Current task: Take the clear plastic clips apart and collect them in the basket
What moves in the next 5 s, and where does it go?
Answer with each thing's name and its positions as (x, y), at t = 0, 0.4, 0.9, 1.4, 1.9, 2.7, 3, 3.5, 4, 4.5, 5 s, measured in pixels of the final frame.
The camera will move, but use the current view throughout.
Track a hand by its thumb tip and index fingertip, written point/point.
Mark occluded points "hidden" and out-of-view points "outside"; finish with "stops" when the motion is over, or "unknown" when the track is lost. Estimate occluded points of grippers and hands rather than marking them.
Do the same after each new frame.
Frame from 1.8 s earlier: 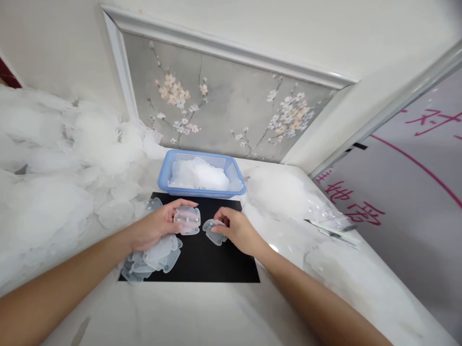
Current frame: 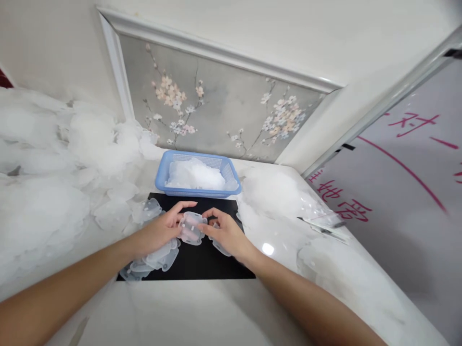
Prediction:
clear plastic clip: hidden hidden hidden hidden (184, 231) (213, 215) (212, 216) (216, 228) (215, 227) (232, 241) (241, 250)
clear plastic clip: hidden hidden hidden hidden (180, 245) (187, 234) (188, 234) (189, 234) (188, 233) (197, 233) (209, 224)
clear plastic clip: hidden hidden hidden hidden (179, 236) (183, 222) (184, 223) (184, 224) (185, 224) (189, 222) (184, 213)
left hand: (190, 230)/(197, 205) (162, 241)/(183, 229) (157, 244)/(169, 239) (156, 250)/(167, 242) (191, 228)/(191, 219) (183, 222)/(187, 209) (179, 225)/(182, 213) (181, 225)/(183, 214) (185, 219)/(182, 213) (191, 212)/(183, 212) (183, 204)/(179, 203)
right hand: (197, 226)/(200, 223) (281, 190)/(283, 194) (299, 170)/(300, 177) unknown

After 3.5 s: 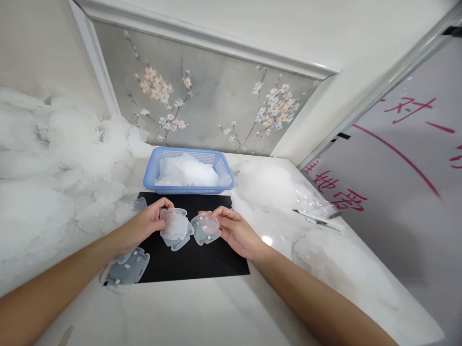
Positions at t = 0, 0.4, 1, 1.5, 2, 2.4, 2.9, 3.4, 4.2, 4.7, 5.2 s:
clear plastic clip: (206, 228) (205, 226) (224, 239) (232, 249) (233, 247) (232, 246) (224, 245) (223, 245) (215, 251) (217, 251) (217, 202)
clear plastic clip: (179, 235) (178, 234) (187, 234) (199, 224) (202, 222) (203, 219) (210, 226) (207, 226) (212, 242) (217, 242) (210, 197)
clear plastic clip: (174, 224) (175, 224) (178, 222) (173, 213) (175, 217) (172, 214) (180, 220) (180, 211) (192, 231) (191, 232) (193, 190)
left hand: (170, 226)/(172, 214) (174, 219)/(172, 213) (179, 212)/(172, 212) (171, 205)/(167, 203) (166, 220)/(174, 203) (158, 224)/(173, 199) (161, 232)/(181, 204) (178, 214)/(169, 225) (180, 234)/(177, 236) (180, 225)/(176, 224) unknown
right hand: (214, 215)/(214, 219) (212, 220)/(212, 212) (213, 219)/(208, 213) (211, 217)/(208, 218) (214, 214)/(212, 217) (217, 214)/(218, 217) (213, 230)/(211, 213) (212, 222)/(210, 213) (207, 231)/(198, 231) (209, 230)/(201, 231) (196, 177)/(198, 180)

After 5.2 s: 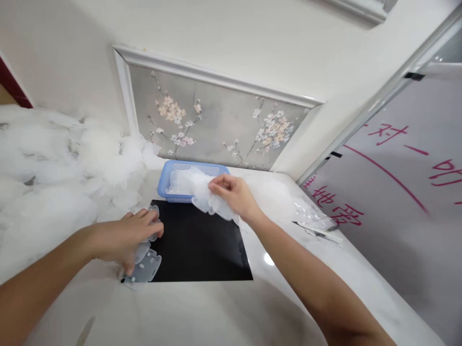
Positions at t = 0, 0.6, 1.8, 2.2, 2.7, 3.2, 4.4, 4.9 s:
clear plastic clip: hidden hidden (207, 227) (213, 221) (213, 221) (220, 222) (226, 229) (234, 238)
clear plastic clip: hidden hidden (182, 244) (185, 244) (192, 231) (195, 221) (205, 224) (212, 219)
clear plastic clip: hidden hidden (173, 234) (174, 237) (178, 238) (185, 233) (186, 235) (187, 231)
clear plastic clip: hidden hidden hidden (171, 245) (178, 243) (188, 244) (193, 248) (193, 248)
right hand: (207, 186)/(209, 188) (140, 286)/(145, 259) (219, 229)/(214, 218) (219, 219)/(221, 222) (227, 208)/(217, 209) (223, 219)/(222, 210) (217, 224)/(213, 222) (220, 217)/(217, 213)

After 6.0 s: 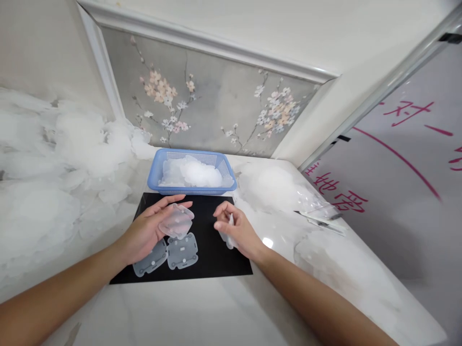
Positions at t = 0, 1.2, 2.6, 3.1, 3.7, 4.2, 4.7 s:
clear plastic clip: (230, 235) (231, 239) (223, 255) (226, 241) (207, 266) (222, 248) (216, 251)
clear plastic clip: (227, 231) (230, 237) (221, 252) (225, 239) (207, 266) (223, 247) (216, 250)
clear plastic clip: (177, 221) (207, 218) (195, 235) (206, 220) (207, 266) (220, 247) (216, 250)
clear plastic clip: (182, 251) (182, 251) (182, 251) (182, 251) (182, 255) (201, 222) (216, 249)
clear plastic clip: (149, 258) (149, 258) (149, 258) (149, 258) (149, 258) (161, 255) (178, 229)
left hand: (175, 200)/(184, 197) (176, 245)/(187, 233) (183, 231)/(172, 243) unknown
right hand: (212, 221)/(215, 217) (216, 210)/(212, 205) (206, 224)/(202, 219) (215, 211)/(211, 209) (192, 278)/(186, 261) (211, 218)/(213, 217) (199, 242)/(195, 218)

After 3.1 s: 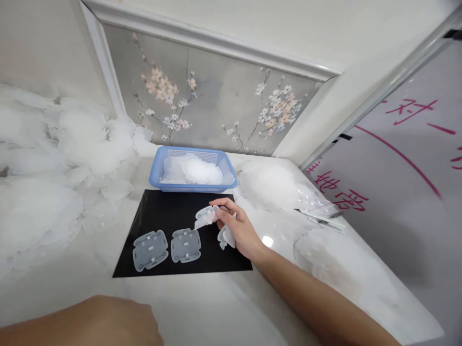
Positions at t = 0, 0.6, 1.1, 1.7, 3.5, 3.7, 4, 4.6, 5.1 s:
clear plastic clip: (227, 236) (207, 261) (223, 244) (217, 246) hidden hidden hidden hidden hidden
clear plastic clip: (226, 235) (207, 261) (224, 243) (217, 246) hidden hidden hidden hidden hidden
clear plastic clip: (207, 216) (207, 261) (221, 243) (217, 246) hidden hidden hidden hidden hidden
clear plastic clip: (186, 245) (184, 248) (203, 215) (218, 243) hidden hidden hidden hidden hidden
clear plastic clip: (150, 250) (150, 250) (163, 248) (181, 224) hidden hidden hidden hidden hidden
bunch of clear plastic clips: hidden hidden hidden hidden (16, 238) (10, 239) (9, 231) (149, 238) (144, 237)
right hand: (216, 208)/(212, 205) (193, 272)/(187, 256) (212, 214)/(214, 214) (199, 237)/(196, 214) (188, 166)/(188, 168) (203, 174)/(200, 176) (233, 198)/(228, 201) (245, 210)/(238, 211) (288, 167)/(281, 164)

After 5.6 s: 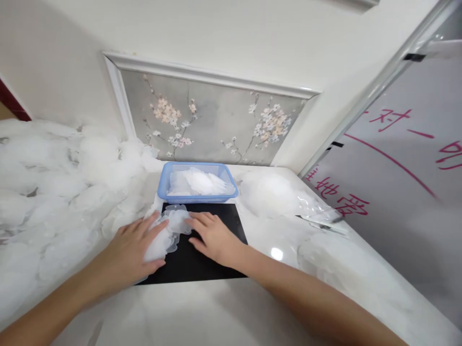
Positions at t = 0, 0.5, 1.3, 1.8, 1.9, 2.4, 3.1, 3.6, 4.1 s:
bunch of clear plastic clips: (155, 242) (152, 241) (158, 252) stops
clear plastic clip: (183, 222) (207, 234) (221, 231) (223, 229) (223, 230) (226, 225) (226, 225) (222, 231) (209, 227)
clear plastic clip: hidden (186, 224) (190, 219) (193, 216) (193, 216) (194, 218) (195, 221) (196, 225) (190, 227)
left hand: (158, 256)/(167, 222) (165, 246)/(161, 222) unknown
right hand: (192, 236)/(185, 223) (220, 231)/(212, 237) (231, 224)/(233, 227) (231, 223)/(235, 225) (230, 224)/(231, 225) (232, 217)/(231, 220) (236, 212)/(227, 215) (229, 232)/(224, 218) (217, 228)/(207, 211)

